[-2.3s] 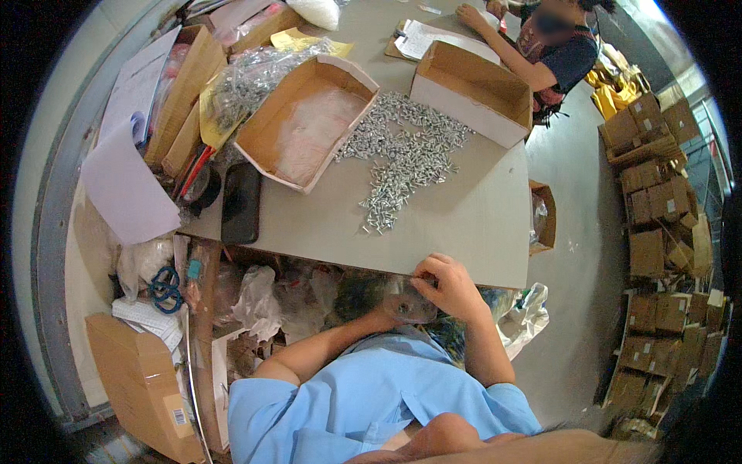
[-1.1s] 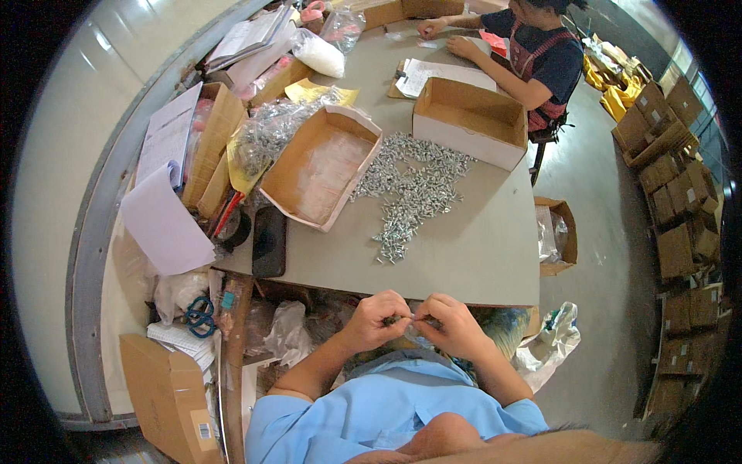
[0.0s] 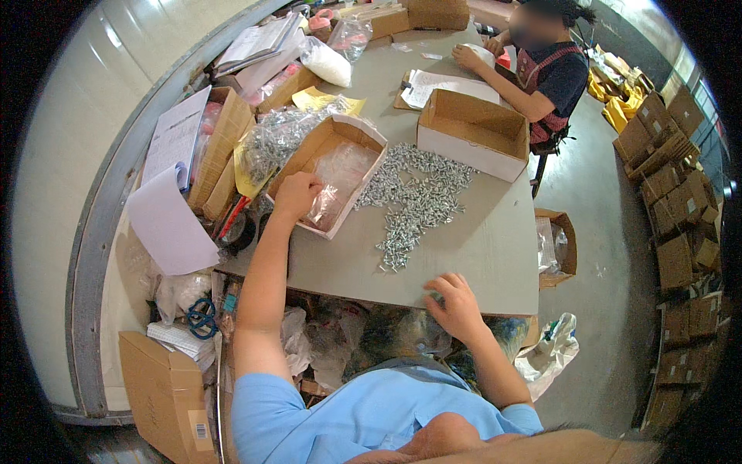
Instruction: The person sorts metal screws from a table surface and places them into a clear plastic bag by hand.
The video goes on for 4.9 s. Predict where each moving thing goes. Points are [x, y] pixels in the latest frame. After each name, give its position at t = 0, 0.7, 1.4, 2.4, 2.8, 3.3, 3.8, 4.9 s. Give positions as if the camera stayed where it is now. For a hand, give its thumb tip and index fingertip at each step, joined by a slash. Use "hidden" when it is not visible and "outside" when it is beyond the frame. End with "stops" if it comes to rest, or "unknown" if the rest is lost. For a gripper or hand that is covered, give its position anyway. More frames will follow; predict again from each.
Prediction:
small clear plastic bag: [323, 202] [338, 239] [374, 327] [418, 358] [422, 357] stops
left hand: [321, 190]/[317, 186] [347, 239]/[343, 234] [384, 317]/[385, 317] [436, 362]/[436, 351] [439, 359]/[437, 348] [440, 356]/[439, 347] [440, 360]/[438, 352] [439, 361]/[438, 346]
right hand: [425, 302]/[424, 287] [429, 293]/[441, 254] [445, 305]/[450, 274] [443, 314]/[444, 305] [437, 276]/[441, 263] [431, 315]/[432, 309] [419, 279]/[428, 272] [445, 260]/[445, 252]

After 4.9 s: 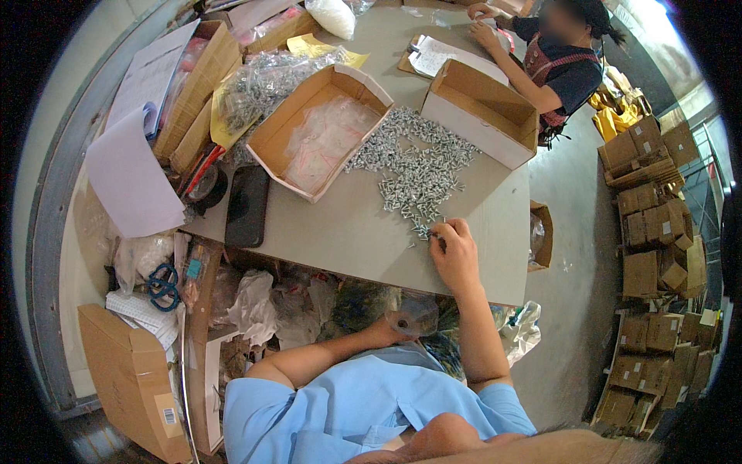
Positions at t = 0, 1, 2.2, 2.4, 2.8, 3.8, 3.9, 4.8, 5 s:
small clear plastic bag: [400, 336] [399, 336] [396, 334] [396, 332] [384, 328] [410, 319] [409, 319] [318, 142] hidden
left hand: [416, 341]/[414, 325] [416, 338]/[410, 328] [415, 336]/[411, 326] [416, 332]/[411, 326] [397, 337]/[401, 319] [412, 303]/[407, 299] [410, 299]/[405, 296] [328, 131]/[327, 135] [318, 133]/[322, 126]
right hand: [437, 239]/[438, 230] [429, 245]/[432, 238] [427, 283]/[433, 272] [430, 277]/[443, 244] [473, 270]/[487, 251] [417, 312]/[425, 305] [417, 313]/[424, 306] [445, 273]/[451, 270] [423, 251]/[436, 221]

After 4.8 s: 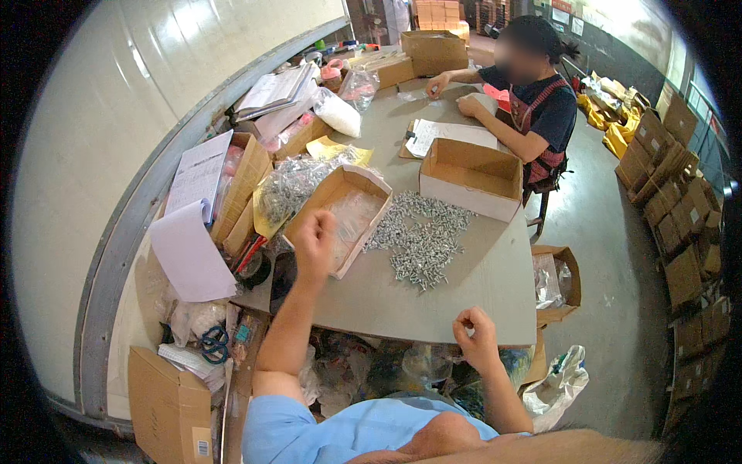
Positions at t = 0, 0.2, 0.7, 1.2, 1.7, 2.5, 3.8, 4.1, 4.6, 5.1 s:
clear plastic funnel: [424, 367] [424, 367] [424, 367] [424, 367] [424, 367] [433, 370] [438, 372] stops
small clear plastic bag: hidden hidden [332, 235] [367, 292] [383, 371] [422, 390] [430, 390] stops
left hand: [338, 222]/[340, 225] [337, 224]/[340, 218] [330, 229]/[330, 226] [363, 279]/[365, 282] [389, 369]/[389, 364] [441, 391]/[441, 380] stops
right hand: [454, 325]/[458, 321] [435, 310]/[443, 283] [406, 325]/[411, 286] [417, 334]/[428, 296] [444, 337]/[454, 295] [442, 338]/[445, 330] [424, 320]/[430, 307] [429, 322]/[433, 312] [434, 341]/[436, 333] [426, 319]/[428, 301]

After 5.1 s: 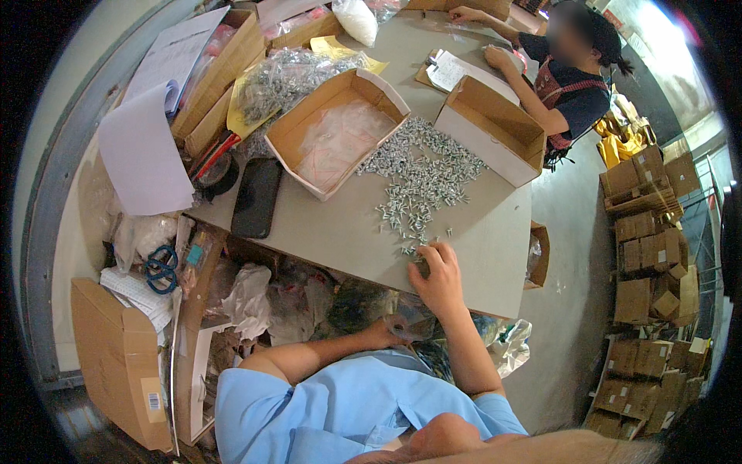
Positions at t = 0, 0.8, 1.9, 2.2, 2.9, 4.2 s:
small clear plastic bag: [397, 338] [396, 338] [394, 339] [393, 339] [375, 318] hidden
left hand: [409, 343]/[406, 333] [410, 344]/[405, 334] [412, 343]/[412, 331] [407, 343]/[405, 333] [383, 336]/[389, 309] [340, 141]/[341, 128]
right hand: [414, 267]/[420, 247] [413, 268]/[419, 258] [408, 298]/[408, 292] [416, 296]/[418, 291] [388, 334]/[389, 326] [433, 291]/[438, 290]

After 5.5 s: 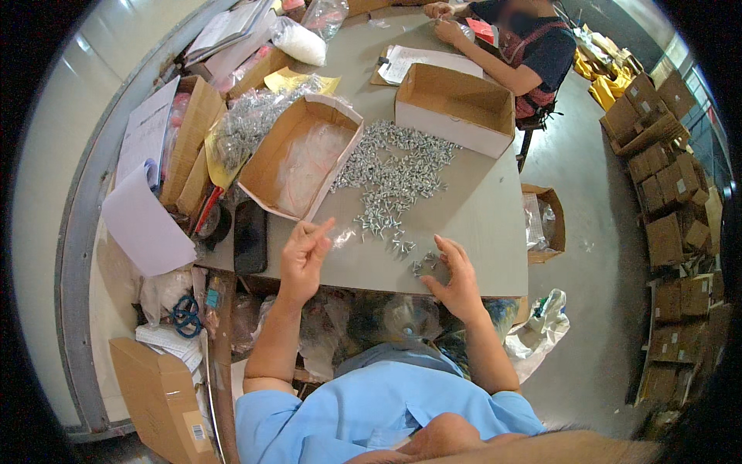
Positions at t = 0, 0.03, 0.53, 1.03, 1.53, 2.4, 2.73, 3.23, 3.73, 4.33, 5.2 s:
small clear plastic bag: [340, 238] [332, 245] [355, 331] [408, 339] [410, 342] stops
left hand: [328, 238]/[329, 221] [332, 243]/[334, 228] [366, 328]/[361, 330] [423, 346]/[420, 330] [427, 342]/[425, 329] stops
right hand: [427, 278]/[438, 237] [429, 278]/[439, 237] [430, 272]/[424, 255] [435, 291]/[433, 284] [409, 281]/[412, 269] [407, 264]/[413, 257] [415, 276]/[421, 259] [413, 297]/[414, 291] [403, 233]/[402, 223] [419, 233]/[417, 221] [406, 227]/[403, 214]

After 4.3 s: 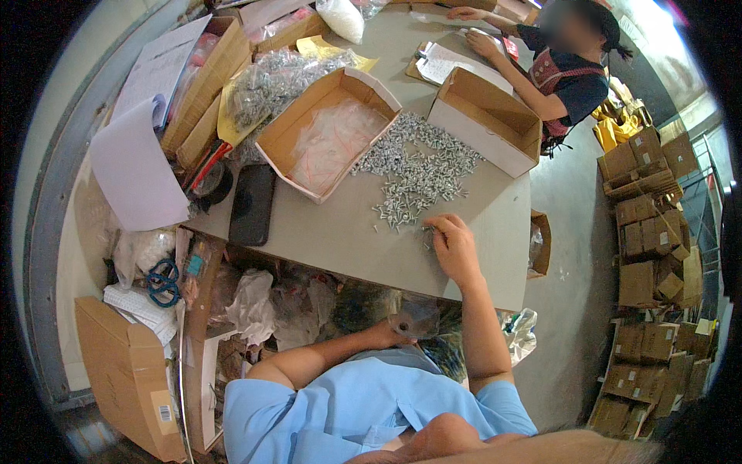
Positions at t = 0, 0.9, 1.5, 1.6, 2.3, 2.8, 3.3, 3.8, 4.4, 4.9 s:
small clear plastic bag: [401, 339] [401, 338] [400, 337] [401, 338] [395, 334] [364, 329] [403, 317] [405, 316] [349, 219] hidden
left hand: [415, 344]/[413, 332] [415, 342]/[414, 330] [415, 342]/[412, 332] [415, 342]/[412, 332] [412, 335]/[409, 326] [374, 352]/[386, 326] [401, 303]/[400, 300] [405, 301]/[399, 298] [336, 192]/[334, 200] [253, 132]/[243, 137]
right hand: [432, 234]/[432, 222] [420, 225]/[419, 212] [419, 223]/[421, 215] [426, 228]/[428, 221] [427, 298]/[427, 291] [381, 340]/[377, 330] [410, 315]/[416, 307] [416, 312]/[420, 305] [438, 293]/[443, 290] [436, 284]/[440, 281]

